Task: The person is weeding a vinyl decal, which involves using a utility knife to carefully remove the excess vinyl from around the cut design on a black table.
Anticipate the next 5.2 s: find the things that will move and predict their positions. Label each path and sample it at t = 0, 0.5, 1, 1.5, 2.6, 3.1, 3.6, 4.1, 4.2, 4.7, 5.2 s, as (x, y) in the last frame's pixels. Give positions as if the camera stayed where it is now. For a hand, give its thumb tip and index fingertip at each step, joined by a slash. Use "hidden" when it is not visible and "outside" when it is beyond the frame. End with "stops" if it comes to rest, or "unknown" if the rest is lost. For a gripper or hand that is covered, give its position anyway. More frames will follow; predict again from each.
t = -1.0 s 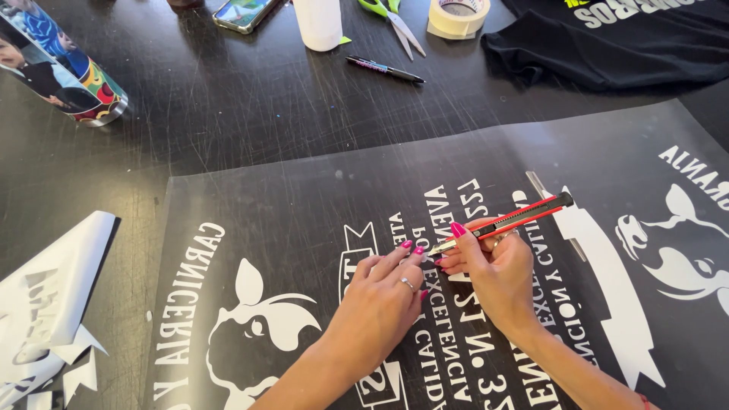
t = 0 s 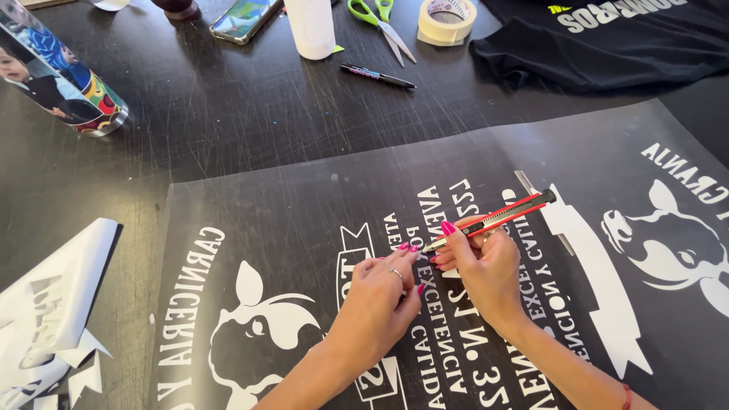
red and black utility knife: (492, 221) (487, 219) (488, 219) (486, 222) (486, 222) (482, 221) (482, 223) (505, 221) (510, 218) (525, 204) (608, 239)
left hand: (413, 290)/(411, 291) (420, 292)/(417, 290) (402, 281)/(402, 268) (397, 295)/(398, 291) (392, 296)/(395, 289) (390, 302)/(401, 292) (395, 297)/(402, 289) (404, 288)/(402, 279) (406, 291)/(399, 289) (406, 255)/(393, 269) (374, 264)/(354, 268)
right hand: (448, 228)/(442, 238) (447, 226)/(442, 235) (446, 226)/(439, 241) (445, 228)/(444, 234) (442, 227)/(440, 235) (439, 229)/(435, 237) (441, 232)/(440, 235) (459, 224)/(458, 234) (467, 221)/(466, 226) (487, 199)/(483, 201) (512, 243)/(513, 229)

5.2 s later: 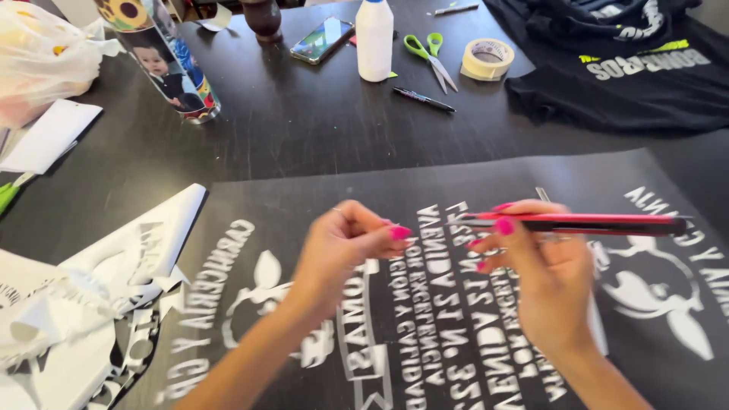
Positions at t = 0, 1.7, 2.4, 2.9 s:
red and black utility knife: (575, 224) (521, 306) (503, 304) (503, 303)
clear sheet with white vinyl cow designs: (456, 319) (443, 289) (443, 278) (443, 278)
left hand: (397, 233)/(382, 233) outside (403, 356)/(416, 328) (403, 353)/(415, 323)
right hand: (504, 222)/(507, 215) (459, 306)/(463, 292) (453, 312)/(453, 314) (454, 306)/(455, 310)

